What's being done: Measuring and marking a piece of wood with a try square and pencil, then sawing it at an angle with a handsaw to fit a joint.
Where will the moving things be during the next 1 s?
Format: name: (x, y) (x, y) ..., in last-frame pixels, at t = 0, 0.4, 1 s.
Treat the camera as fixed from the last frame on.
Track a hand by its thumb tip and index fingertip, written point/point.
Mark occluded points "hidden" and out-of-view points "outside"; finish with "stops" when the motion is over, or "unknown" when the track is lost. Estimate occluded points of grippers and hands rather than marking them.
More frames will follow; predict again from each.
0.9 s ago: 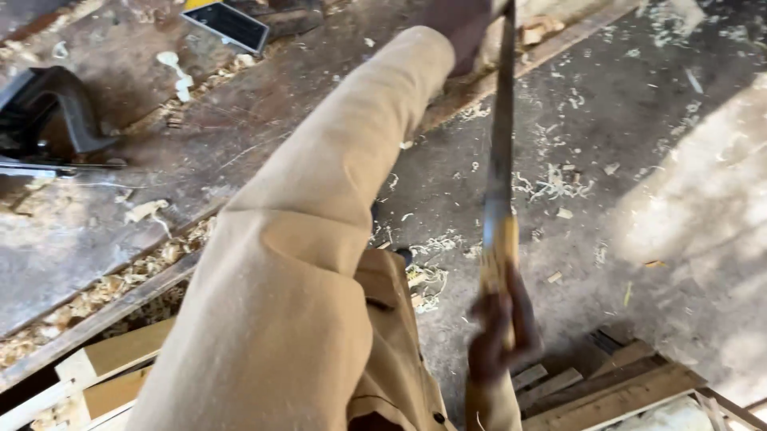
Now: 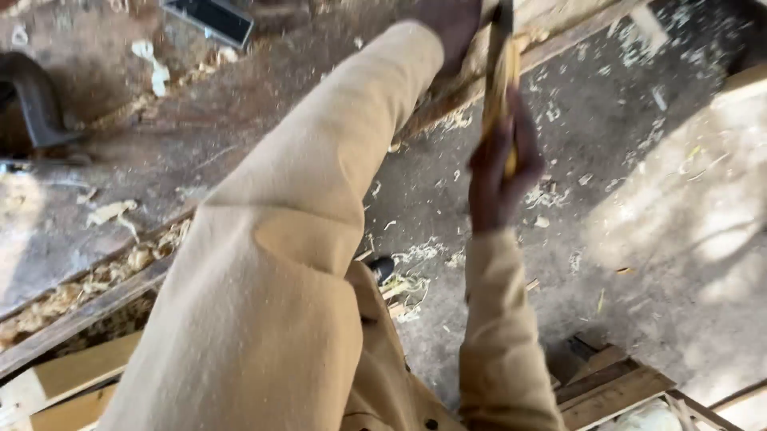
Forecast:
handsaw with yellow handle: (501, 54) (512, 87) (492, 36)
right hand: (506, 125)/(509, 92) (506, 177)/(518, 158) (503, 137)/(508, 112)

